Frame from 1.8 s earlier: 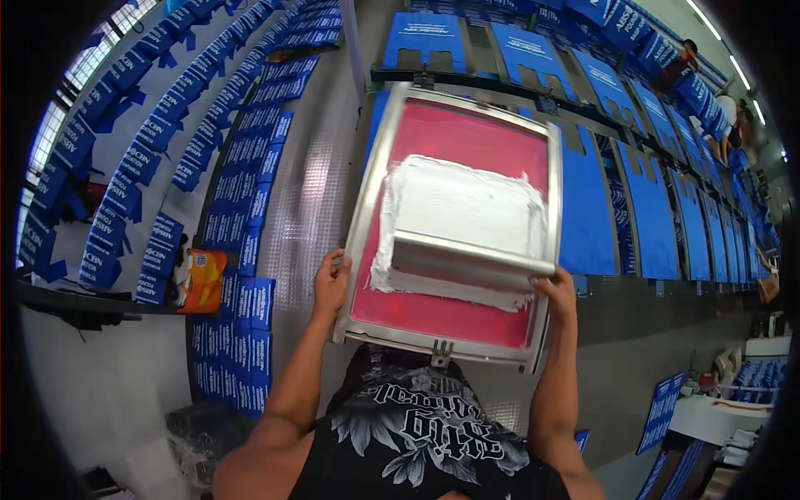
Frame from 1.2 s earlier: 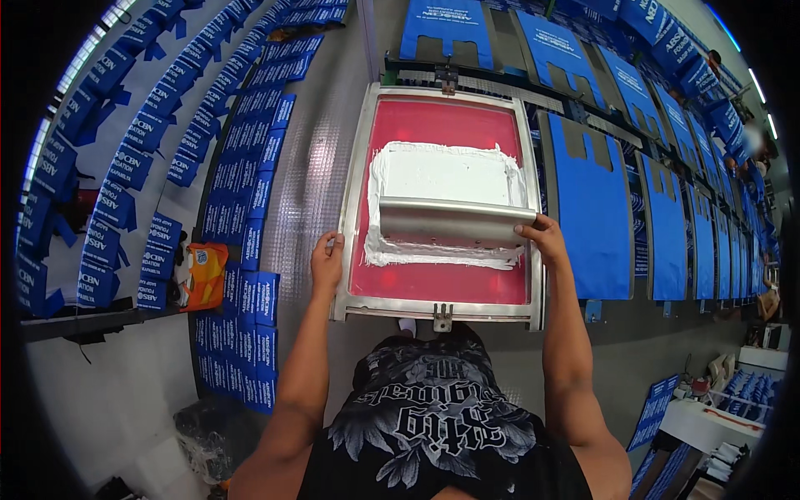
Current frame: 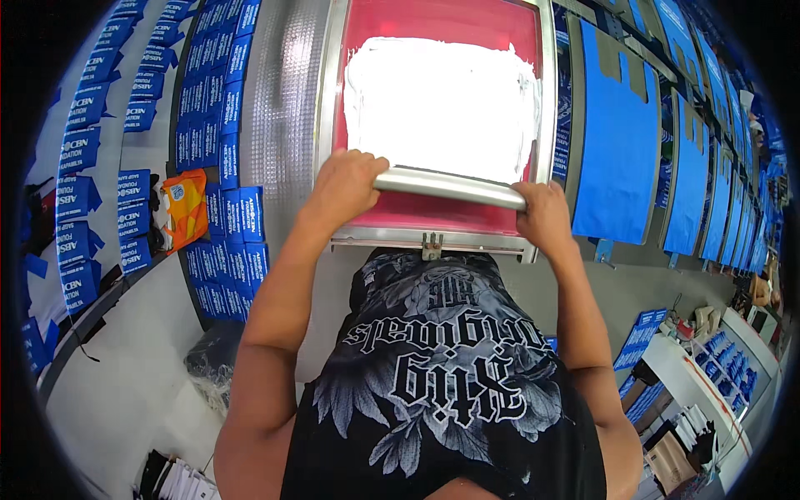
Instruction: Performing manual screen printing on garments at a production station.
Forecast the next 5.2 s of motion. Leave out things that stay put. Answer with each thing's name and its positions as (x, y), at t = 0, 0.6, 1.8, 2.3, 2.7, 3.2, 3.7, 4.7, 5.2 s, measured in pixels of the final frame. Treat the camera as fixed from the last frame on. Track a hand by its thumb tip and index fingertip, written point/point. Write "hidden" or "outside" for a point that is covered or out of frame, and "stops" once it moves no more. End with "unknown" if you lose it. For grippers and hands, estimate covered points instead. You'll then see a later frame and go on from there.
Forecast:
metal screen printing frame with red mesh: (440, 110) (440, 110) (440, 110) (440, 110) (440, 110) (438, 110) (440, 97) (516, 129) (600, 149)
metal-handled squeegee: (448, 187) (441, 208) (444, 177) (442, 191) (449, 45) (433, 36) (443, 203) (527, 166) (610, 176)
left hand: (375, 188)/(380, 170) (366, 218)/(372, 192) (370, 177)/(383, 164) (372, 193)/(384, 177) (382, 45)/(373, 21) (436, 256)/(436, 268) (438, 252)/(436, 267) (378, 183)/(367, 172) (537, 188)/(521, 171)
right hand: (526, 204)/(517, 185) (519, 226)/(508, 203) (520, 192)/(509, 174) (517, 212)/(505, 191) (532, 61)/(514, 42) (498, 46)/(479, 26) (485, 217)/(471, 196) (597, 188)/(595, 175) (653, 197)/(652, 187)

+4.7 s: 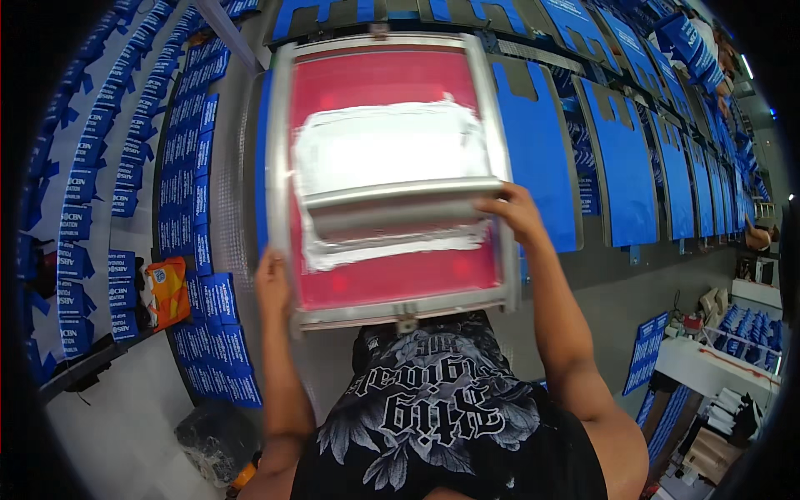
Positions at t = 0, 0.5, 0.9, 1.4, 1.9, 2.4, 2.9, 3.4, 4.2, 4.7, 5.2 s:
metal screen printing frame with red mesh: (392, 177) (504, 169) (503, 174) (506, 174) (509, 166) (518, 165) stops
metal-handled squeegee: (400, 207) (519, 192) (509, 179) (512, 185) (517, 216) (530, 189) (527, 243) (519, 190) (511, 141) (515, 184) (496, 102)
left hand: (277, 253)/(274, 246) (422, 226)/(407, 216) (414, 211)/(397, 205) (416, 214)/(401, 207) (429, 222)/(408, 205) (481, 184)/(480, 175) (474, 256)/(480, 233) (468, 201)/(468, 182) (465, 162)/(465, 147) (469, 191)/(470, 175) (507, 244)/(487, 245)
right hand: (479, 204)/(479, 193) (577, 194)/(575, 185) (570, 184)/(565, 176) (571, 191)/(567, 182) (578, 217)/(573, 202) (579, 197)/(564, 182) (575, 242)/(566, 227) (573, 194)/(559, 181) (562, 167)/(549, 152) (566, 190)/(554, 176) (555, 114)/(536, 100)

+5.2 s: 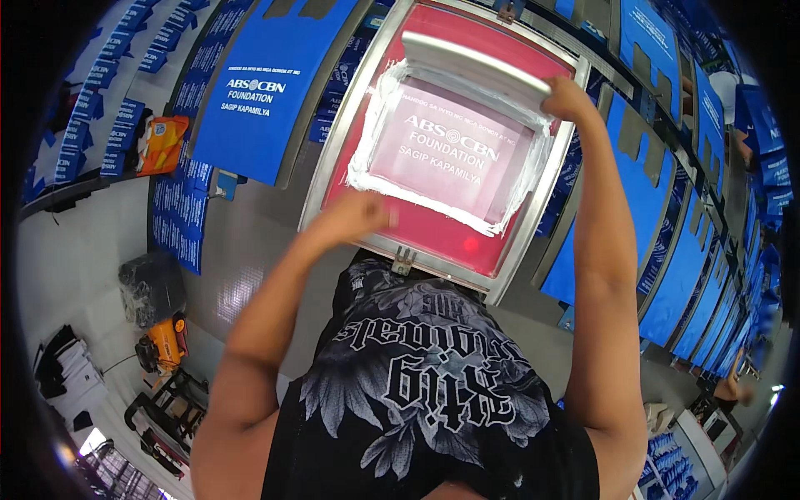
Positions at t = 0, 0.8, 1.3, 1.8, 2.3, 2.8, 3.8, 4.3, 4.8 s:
metal screen printing frame with red mesh: (452, 136) (451, 129) (448, 149) (530, 179) (595, 217) (592, 221) (614, 222) stops
metal-handled squeegee: (480, 67) (427, 230) (447, 174) (521, 211) (583, 235) (581, 226) (574, 257) (602, 186) (606, 180)
left hand: (392, 214)/(376, 207) (410, 267)/(402, 283) (354, 191)/(345, 192) (393, 194)/(392, 182) (490, 217)/(479, 205) (491, 207)/(478, 195) (529, 249)/(544, 233) (564, 184)/(562, 166) (572, 175)/(568, 159)
right hand: (549, 107)/(537, 84) (465, 249)/(459, 228) (516, 213)/(519, 203) (587, 249)/(590, 235) (628, 261)/(629, 249) (625, 256)/(625, 246) (607, 280)/(606, 265) (630, 225)/(624, 207) (634, 219)/(629, 201)

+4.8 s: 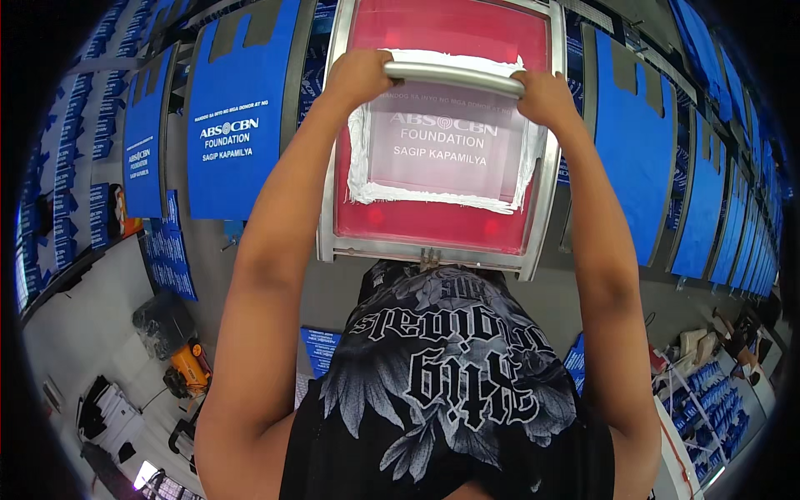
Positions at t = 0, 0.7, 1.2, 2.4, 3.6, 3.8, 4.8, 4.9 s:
metal screen printing frame with red mesh: (444, 125) (444, 125) (447, 118) (444, 125) (624, 180) (624, 184) (634, 176) (634, 176)
metal-handled squeegee: (454, 79) (446, 57) (442, 41) (434, 148) (616, 183) (616, 186) (622, 191) (621, 239)
left hand: (396, 94)/(387, 79) (382, 54)/(366, 32) (436, 273)/(431, 285) (299, 179)/(295, 173) (541, 193)/(521, 180) (539, 196)/(521, 181) (579, 198)/(590, 180) (575, 240)/(589, 222)
right hand: (530, 112)/(515, 92) (532, 75)/(513, 52) (507, 54)/(487, 31) (510, 163)/(511, 152) (661, 208)/(659, 196) (661, 210)/(659, 199) (654, 210)/(652, 199) (653, 246)/(650, 235)

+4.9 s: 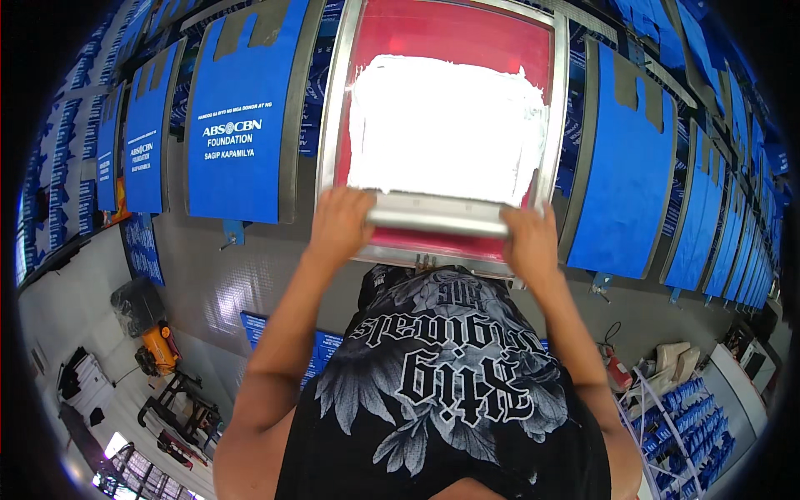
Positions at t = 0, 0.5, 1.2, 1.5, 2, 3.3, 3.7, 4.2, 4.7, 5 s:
metal screen printing frame with red mesh: (446, 129) (446, 129) (446, 129) (446, 129) (436, 126) (432, 126) (582, 171) (607, 175) stops
metal-handled squeegee: (439, 215) (446, 142) (439, 224) (454, 80) (446, 57) (432, 157) (594, 208) (617, 204) stops
left hand: (365, 218)/(374, 195) (377, 151)/(381, 130) (369, 209)/(381, 197) (396, 86)/(389, 66) (421, 277)/(412, 289) (303, 181)/(303, 175) (465, 202)/(455, 189) (533, 209)/(518, 196) (526, 198)/(512, 189) (530, 200)/(515, 188)
right hand: (515, 227)/(505, 211) (530, 170)/(516, 150) (517, 227)/(506, 209) (529, 104)/(514, 84) (524, 78)/(508, 55) (507, 172)/(510, 156) (638, 237)/(639, 220) (658, 226)/(658, 212) stops

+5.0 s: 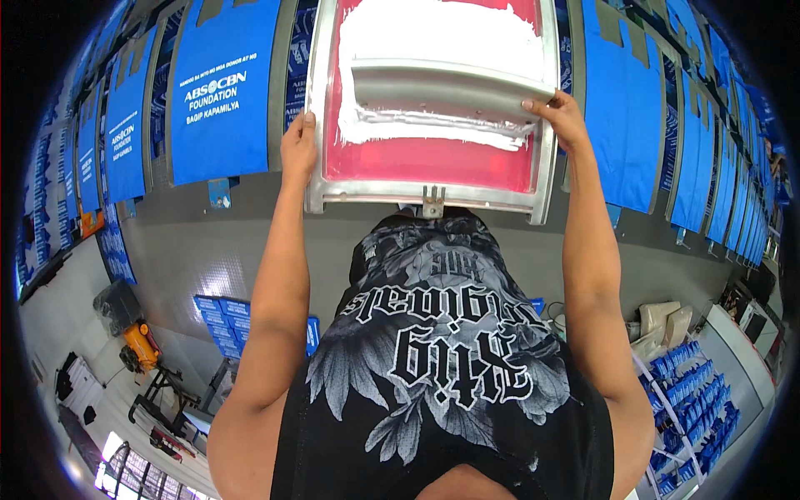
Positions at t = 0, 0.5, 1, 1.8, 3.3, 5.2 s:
metal screen printing frame with red mesh: (440, 65) (436, 66) (436, 66) (436, 66) (435, 66) (607, 118)
metal-handled squeegee: (452, 87) (438, 136) (435, 57) (440, 151) outside (636, 162)
left hand: (310, 113)/(310, 110) (364, 131)/(358, 102) (369, 74)/(373, 53) (363, 143)/(373, 122) (435, 218)/(434, 231) (534, 134)/(513, 118)
right hand: (523, 104)/(526, 92) (529, 156)/(522, 134) (513, 75)/(501, 61) (520, 158)/(506, 139) (495, 7)/outside (685, 198)/(684, 184)

